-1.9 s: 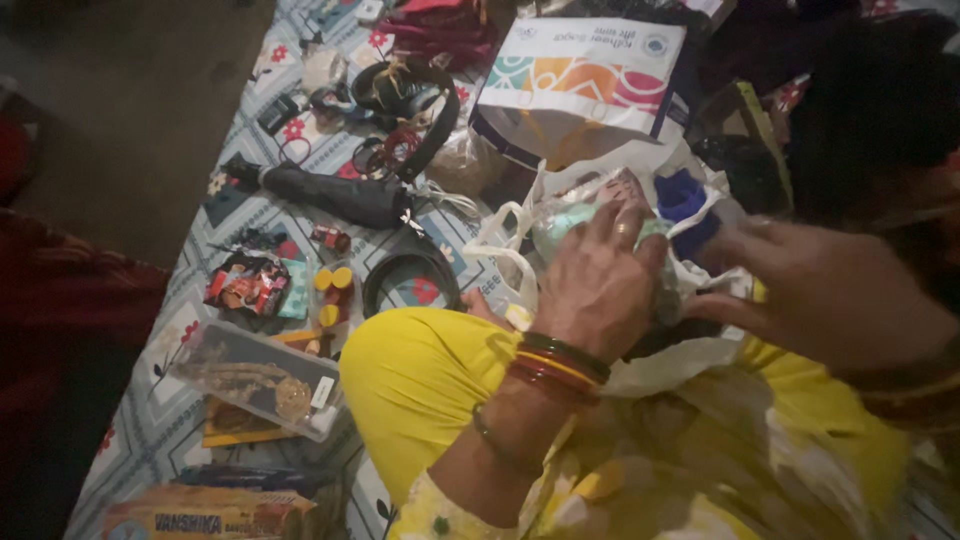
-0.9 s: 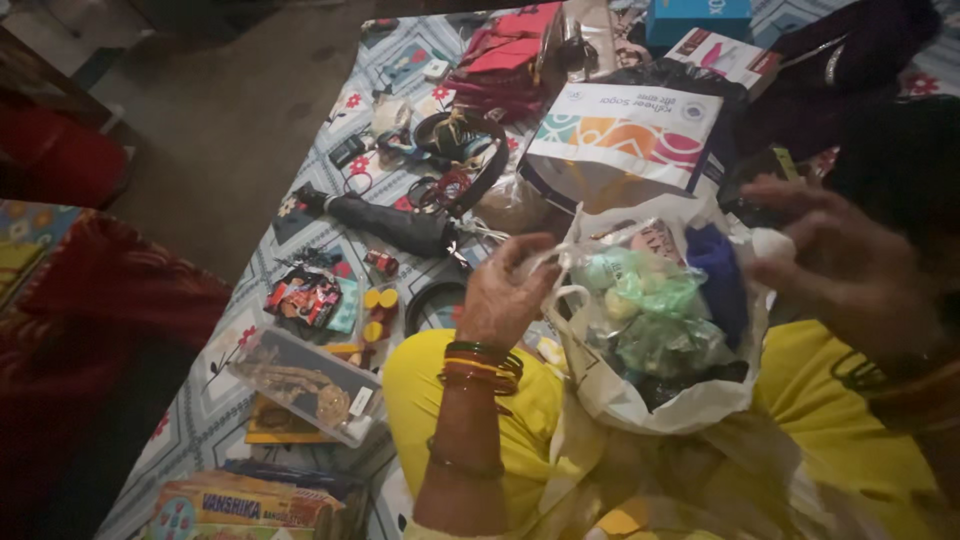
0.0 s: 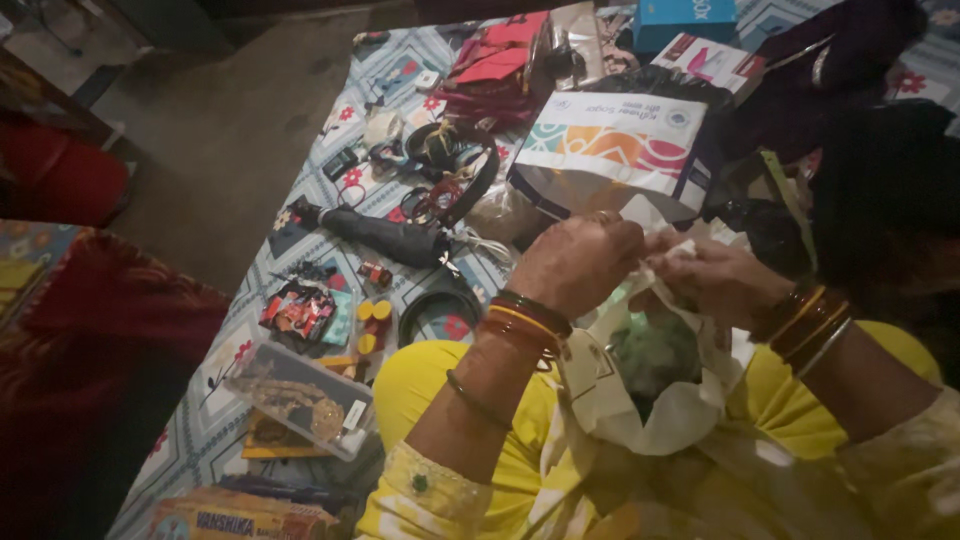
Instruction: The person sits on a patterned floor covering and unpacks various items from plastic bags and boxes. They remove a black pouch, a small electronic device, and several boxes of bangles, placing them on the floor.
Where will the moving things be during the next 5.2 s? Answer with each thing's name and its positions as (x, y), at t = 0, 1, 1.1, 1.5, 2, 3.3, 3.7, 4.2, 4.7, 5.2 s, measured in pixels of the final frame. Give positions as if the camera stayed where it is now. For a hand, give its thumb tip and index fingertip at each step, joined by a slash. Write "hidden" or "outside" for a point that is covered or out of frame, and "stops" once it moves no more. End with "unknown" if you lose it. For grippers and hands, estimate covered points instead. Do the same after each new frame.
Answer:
left hand: (634, 259)/(638, 248) (612, 288)/(624, 277) (586, 285)/(597, 274) (562, 295)/(572, 284) (642, 310)/(667, 291) (643, 303)/(640, 281) (628, 296)/(621, 286) (618, 308)/(633, 286) (619, 295)/(635, 276) (632, 296)/(641, 290)
right hand: (669, 261)/(643, 260) (672, 305)/(674, 294) (684, 307)/(689, 297) (705, 329)/(716, 317) (675, 276)/(665, 268) (662, 281)/(645, 298) (660, 292)/(639, 291) (657, 321)/(648, 313) (638, 300)/(638, 289) (651, 314)/(665, 302)

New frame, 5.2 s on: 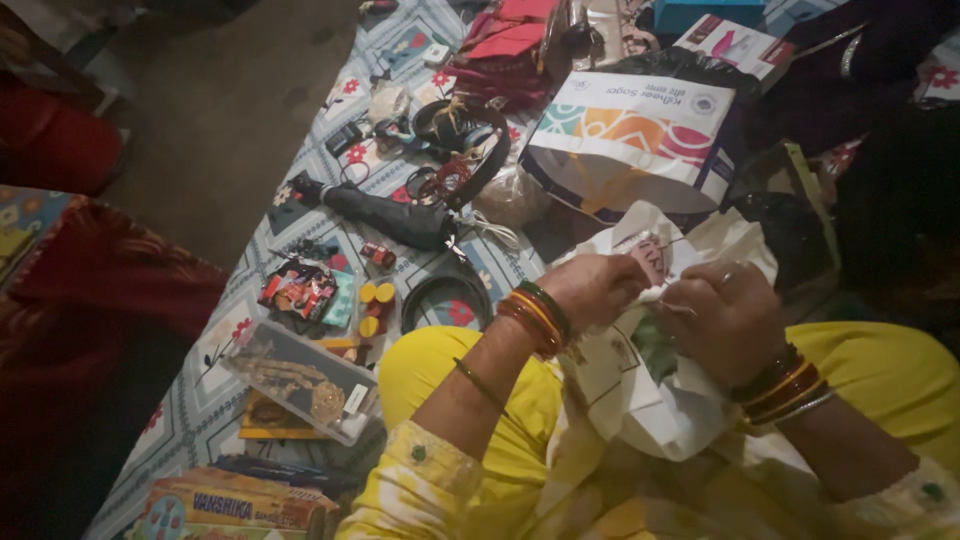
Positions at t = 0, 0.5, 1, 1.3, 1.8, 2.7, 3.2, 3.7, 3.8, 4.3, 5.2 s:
white carry bag filled with packets: (660, 330) (658, 323) (653, 323) (642, 317) (636, 334) (370, 148) (342, 152) (381, 155) stops
colorful paper bag with orange handles: (630, 141) (630, 141) (630, 141) (630, 141) (630, 141) (630, 141) (630, 141) (603, 146) (628, 149) (593, 116) (594, 192)
left hand: (640, 290)/(649, 284) (624, 285)/(634, 273) (606, 270)/(630, 260) (596, 224)/(607, 184) (501, 158)/(475, 125) (370, 174)/(353, 167) (374, 165)/(361, 160) (520, 176)/(502, 159) (527, 182)/(509, 167) (487, 183)/(506, 163) (526, 234)/(535, 211)
right hand: (659, 309)/(675, 297) (646, 314)/(663, 310) (649, 332)/(666, 333) (648, 315)/(653, 289) (661, 337)/(639, 286) (398, 131)/(390, 124) (385, 162)/(367, 148) (638, 209)/(630, 161) (681, 179)/(672, 152) (724, 126)/(727, 117) (606, 249)/(591, 226)

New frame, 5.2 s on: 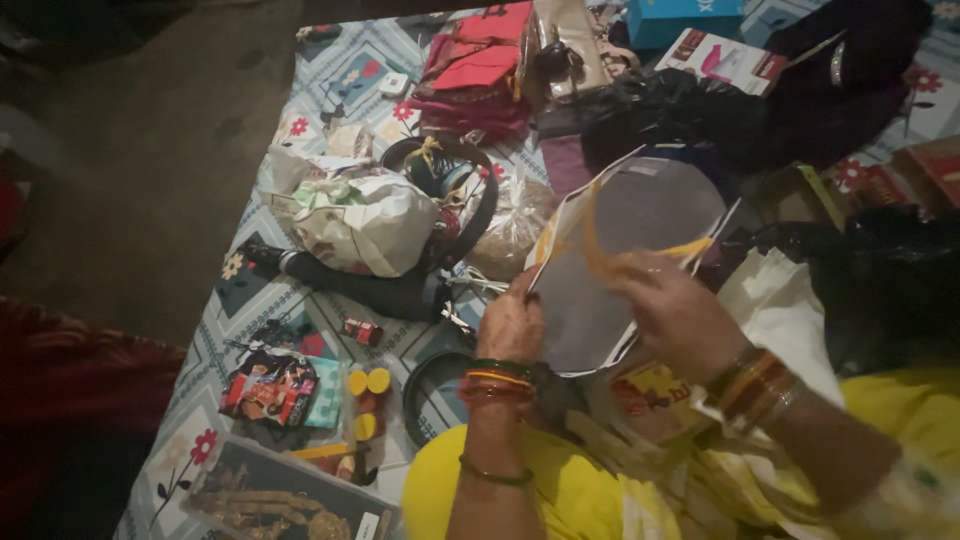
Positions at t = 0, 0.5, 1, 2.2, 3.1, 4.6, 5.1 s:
colorful paper bag with orange handles: (630, 262) (616, 263) (598, 295) (577, 303) (611, 295) stops
folded cream cloth bag: (780, 318) (780, 318) (780, 318) (780, 318) (742, 330) outside outside
translucent plastic bag with red print: (645, 405) (645, 405) (645, 405) (645, 405) (673, 383) (704, 370) (703, 351)
yellow printed bangle box lid: (654, 399) (654, 399) (654, 399) (654, 399) (654, 399) (654, 399) (650, 365)
left hand: (530, 299)/(537, 268) (528, 303)/(532, 280) (501, 311)/(502, 301) (503, 301)/(469, 261) (672, 395)/(658, 355) (589, 351)/(579, 319) (646, 386)/(633, 333)
right hand: (633, 315)/(612, 289) (557, 358)/(551, 342) (564, 369)/(536, 336) (639, 337)/(630, 314) (726, 426)/(726, 359) (874, 298)/(874, 282) (658, 375)/(621, 335)

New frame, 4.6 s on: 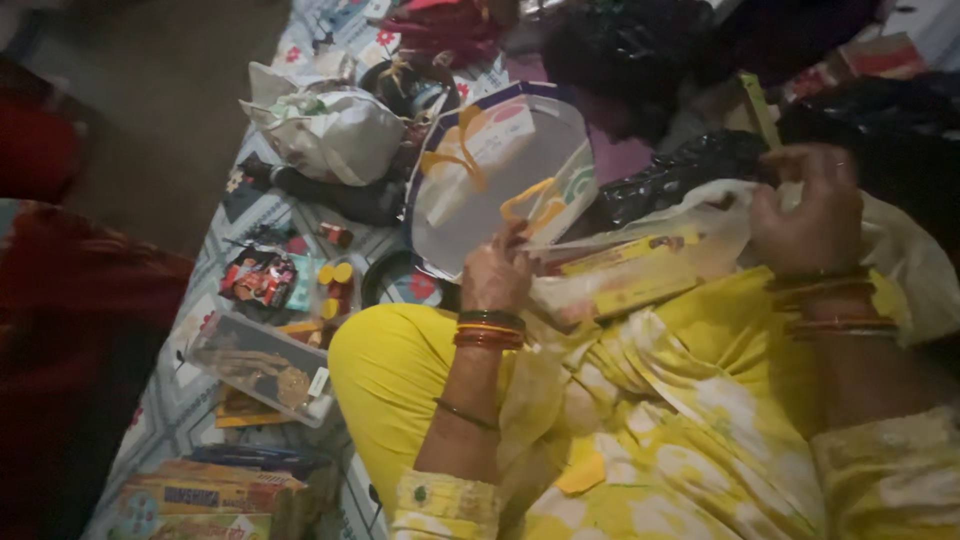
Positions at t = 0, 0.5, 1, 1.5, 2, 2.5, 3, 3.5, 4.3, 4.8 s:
folded cream cloth bag: (840, 240) (835, 217) stops
translucent plastic bag with red print: (630, 267) (633, 256) (624, 264) (606, 279) stops
yellow printed bangle box lid: (638, 273) (602, 273) (612, 261) (698, 191) (652, 313) (672, 324) (675, 325) (734, 282) (733, 276) (734, 297)
cardboard bangle box tray: hidden hidden (611, 269) (691, 199) (647, 319) (665, 330) (669, 331) (631, 307) (632, 302) (664, 308)
bunch of yellow bangles: hidden hidden hidden hidden hidden hidden hidden (645, 359) (646, 355) (674, 366)
left hand: (530, 254)/(522, 227) (561, 274)/(556, 231) (554, 266)/(552, 240) (592, 250)/(589, 223) (596, 286)/(651, 266) (617, 290)/(675, 274) (617, 294)/(672, 279) (567, 270)/(627, 264) (574, 274)/(641, 270) (602, 276)/(670, 276)
right hand: (764, 186)/(764, 171) (613, 285)/(581, 250) (633, 287)/(616, 241) (713, 184)/(692, 151) (631, 329)/(646, 252) (659, 329)/(674, 262) (664, 330)/(673, 261) (741, 270)/(717, 254) (729, 293)/(741, 230) (736, 313)/(753, 245)

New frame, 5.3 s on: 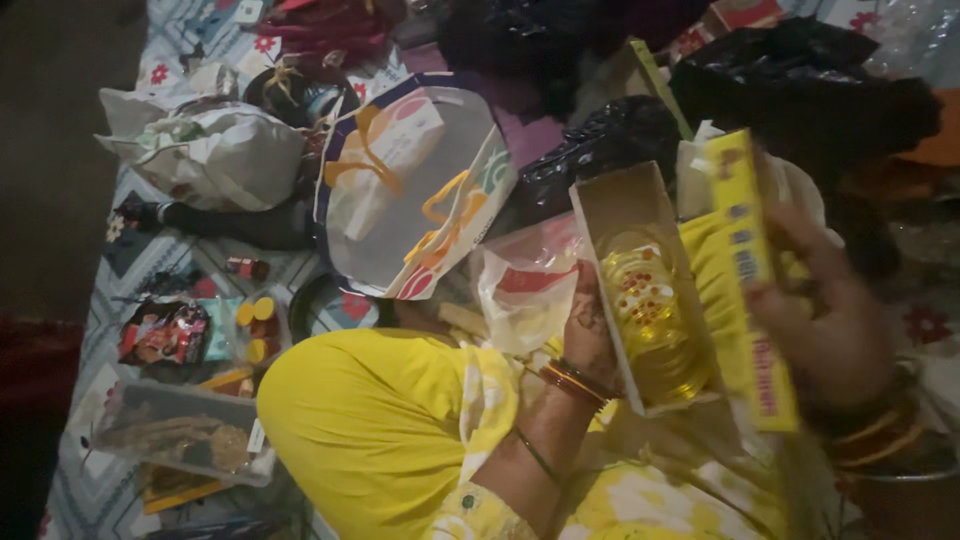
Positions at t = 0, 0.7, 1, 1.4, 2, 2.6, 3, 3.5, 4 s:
yellow printed bangle box lid: (754, 280) (713, 299) (698, 303) (737, 299) (734, 306) (782, 270) (798, 277) stops
cardboard bangle box tray: (645, 288) (666, 310) (683, 313) (728, 309) (727, 317) (664, 292) (668, 303) (665, 318) (618, 316)
bunch of yellow bangles: (663, 353) hidden hidden hidden hidden (674, 355) (684, 335) (695, 311) (657, 306)
left hand: (583, 264)/(654, 260) (618, 285)/(697, 292) (629, 274)/(699, 269) (673, 278)/(743, 279) (674, 286)/(745, 292) (591, 269)/(655, 264) (607, 279)/(662, 281) (605, 285)/(638, 289) (658, 352)/(618, 264)
right hand: (744, 296)/(759, 219) (696, 317)/(726, 238) (673, 322)/(701, 241) (717, 313)/(753, 232) (719, 318)/(745, 236) (772, 279)/(807, 224) (674, 360)/(651, 302) (720, 310)/(717, 303) (771, 315)/(690, 288)

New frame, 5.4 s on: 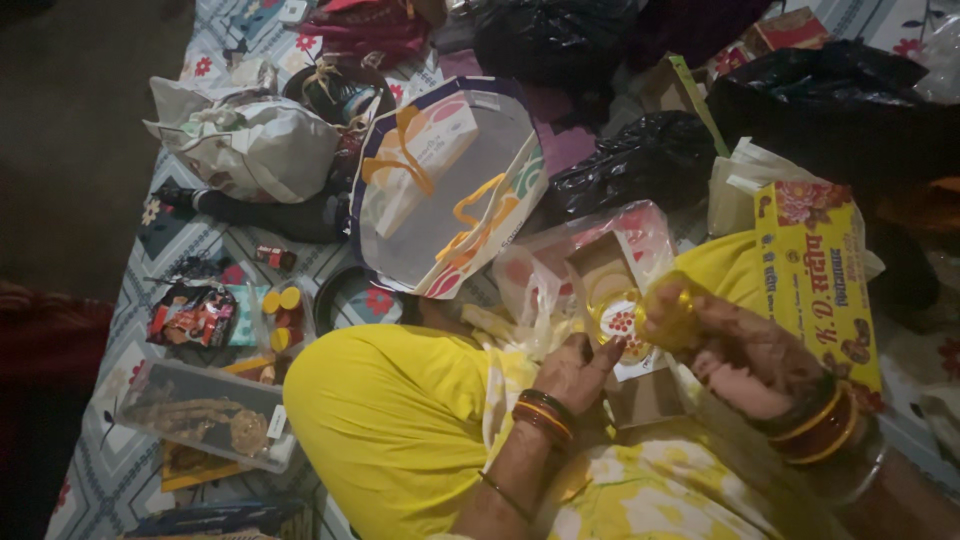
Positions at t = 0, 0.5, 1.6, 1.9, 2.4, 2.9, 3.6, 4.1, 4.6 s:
yellow printed bangle box lid: (818, 285) (818, 285) (818, 285) (818, 285) (818, 285) (818, 285) (818, 285) (775, 289) (765, 310)
cardboard bangle box tray: (627, 327) (634, 312) (643, 307) (637, 295) (646, 289) (634, 279) (644, 270) (696, 303) (738, 328)
bunch of yellow bangles: (667, 315) (659, 300) (651, 322) (652, 320) (650, 299) (645, 296) (664, 329) (714, 367) hidden
left hand: (615, 342)/(595, 354) (613, 338)/(611, 319) (622, 334)/(619, 312) (618, 332)/(608, 301) (626, 331)/(617, 302) (616, 331)/(605, 292) (625, 327)/(614, 289) (668, 348)/(662, 309) (717, 357)/(719, 319)
right hand: (716, 316)/(676, 293) (728, 254)/(657, 266) (675, 374)/(655, 343) (679, 368)/(654, 344) (666, 365)/(648, 318) (656, 363)/(635, 328) (677, 318)/(663, 261) (761, 322)/(797, 246) (728, 346)/(756, 269)

